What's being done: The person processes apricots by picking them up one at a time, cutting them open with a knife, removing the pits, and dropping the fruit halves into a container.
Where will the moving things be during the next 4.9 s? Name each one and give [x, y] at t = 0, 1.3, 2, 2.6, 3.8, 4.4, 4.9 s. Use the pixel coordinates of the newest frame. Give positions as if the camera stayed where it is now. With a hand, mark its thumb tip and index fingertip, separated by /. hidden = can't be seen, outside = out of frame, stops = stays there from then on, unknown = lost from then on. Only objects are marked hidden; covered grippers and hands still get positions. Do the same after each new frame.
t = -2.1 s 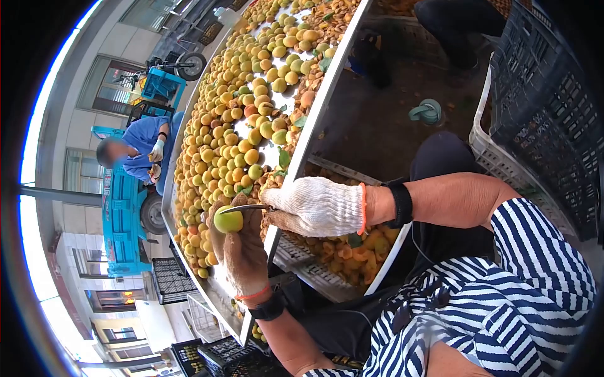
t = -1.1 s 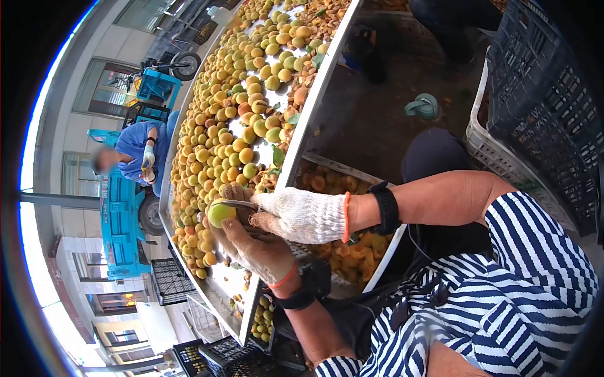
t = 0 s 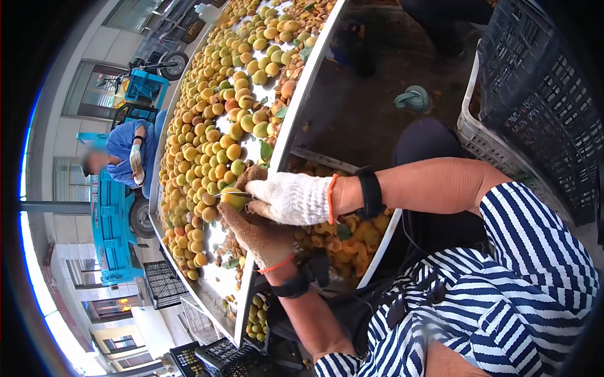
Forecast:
curved knife with red handle and scoop end: [245, 195] [232, 211] [240, 217] [258, 211] [204, 152] [196, 226] [205, 180]
yellow-green apricot: [233, 199] [225, 213] [232, 215] [246, 266] [281, 227] [287, 230] [292, 233]
left hand: [219, 206]/[241, 173] [210, 216]/[221, 198] [233, 233]/[232, 209] [229, 275]/[241, 245] [298, 219]/[268, 207] [314, 225]/[295, 215] [308, 224]/[290, 213]
right hand: [252, 205]/[257, 197] [240, 225]/[239, 218] [250, 226]/[260, 232] [269, 224]/[280, 226] [209, 175]/[211, 170] [217, 243]/[220, 229] [214, 205]/[219, 201]

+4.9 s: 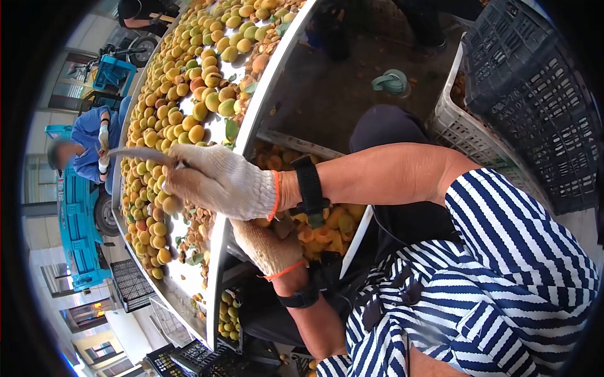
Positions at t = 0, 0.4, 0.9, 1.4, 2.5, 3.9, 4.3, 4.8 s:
curved knife with red handle and scoop end: [159, 156] [163, 188] [208, 137] [214, 138] [222, 85] [322, 61] [349, 127] [354, 132]
yellow-green apricot: [261, 221] [263, 222] [266, 224] [264, 224] [180, 259] hidden hidden hidden
left hand: [280, 211]/[258, 198] [274, 211]/[261, 200] [242, 202]/[258, 199] [244, 205]/[265, 209] [158, 255]/[167, 240] [310, 203]/[310, 186] [330, 202]/[318, 191] [313, 242]/[313, 226]
right hand: [168, 187]/[175, 183] [177, 201]/[169, 197] [203, 145]/[207, 160] [211, 151]/[211, 167] [222, 100]/[224, 124] [324, 50]/[302, 67] [321, 62]/[304, 71] [310, 71]/[297, 87]

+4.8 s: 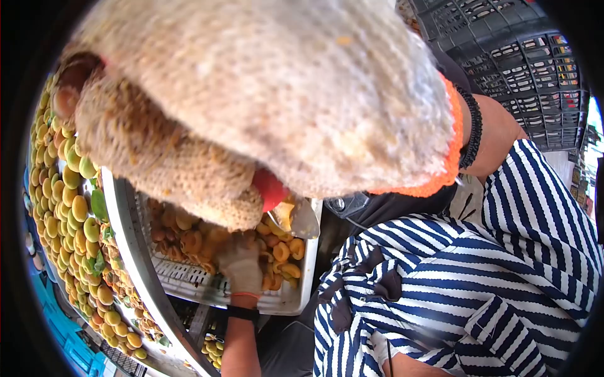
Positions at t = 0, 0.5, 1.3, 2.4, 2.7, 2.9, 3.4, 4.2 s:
curved knife with red handle and scoop end: [269, 188] [254, 200] hidden hidden [43, 276] hidden outside hidden
left hand: [255, 256]/[248, 240] [202, 231]/[189, 218] [181, 188]/[168, 186] [100, 298]/[102, 300] [98, 288]/[97, 295] [93, 305]/[86, 296] unknown
right hand: [137, 95]/[126, 146] [101, 179]/[124, 233] unknown

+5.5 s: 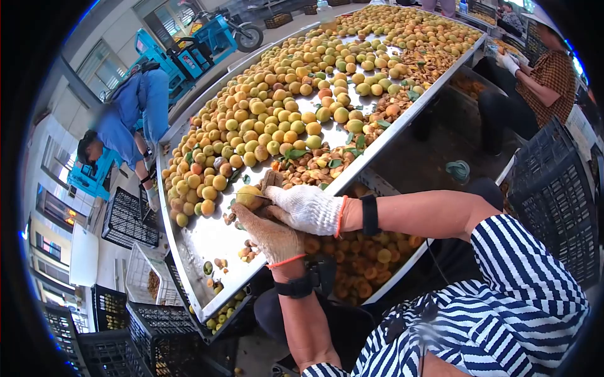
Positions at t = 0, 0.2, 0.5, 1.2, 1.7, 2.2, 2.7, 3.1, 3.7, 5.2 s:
curved knife with red handle and scoop end: [263, 197] [261, 188] [260, 205] [258, 203] [233, 207] [300, 203] [353, 219] [366, 198] [308, 222] [235, 185]
yellow apricot: [249, 198] [246, 193] [251, 204] [244, 203] [223, 213] [292, 207] [349, 224] [327, 237] [286, 236] hidden
left hand: [234, 206]/[254, 183] [221, 202]/[246, 181] [236, 196]/[246, 190] [235, 201]/[242, 181] [219, 218]/[214, 188] [293, 230]/[289, 188] [354, 241]/[351, 210] [332, 239]/[329, 206] [242, 225]/[273, 210] [254, 204]/[268, 186]
right hand: [272, 210]/[272, 196] [268, 206]/[271, 194] [269, 219]/[273, 206] [269, 219]/[262, 203] [249, 223]/[239, 204] [314, 224]/[311, 231] [359, 234]/[351, 240] [367, 210]/[363, 224] [324, 233]/[319, 228] [238, 203]/[239, 191]

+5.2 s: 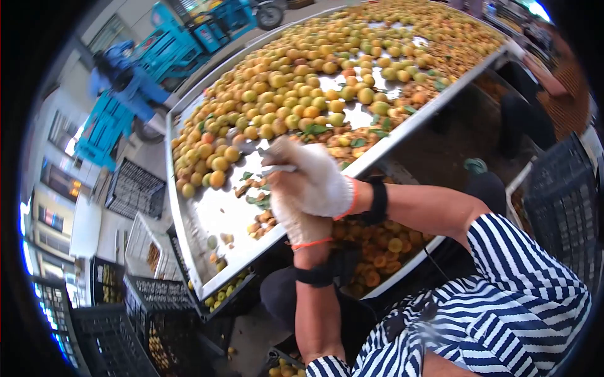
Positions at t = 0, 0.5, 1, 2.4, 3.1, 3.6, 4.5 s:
curved knife with red handle and scoop end: [261, 153] [265, 101] [202, 131] [230, 162] [192, 162] [137, 284] [381, 100]
yellow apricot: hidden [292, 191] hidden [265, 210] [217, 215] [259, 198] [349, 164]
left hand: [275, 177]/[290, 160] [259, 175]/[276, 168] [237, 187]/[249, 171] [230, 201]/[219, 181] [191, 222]/[188, 207] [180, 257]/[179, 238] [325, 174]/[319, 166]
right hand: [263, 172]/[265, 159] [256, 128]/[250, 128] [189, 172]/[197, 158] [230, 189]/[243, 190] [194, 189]/[212, 201] [156, 303]/[159, 289] [373, 126]/[357, 135]

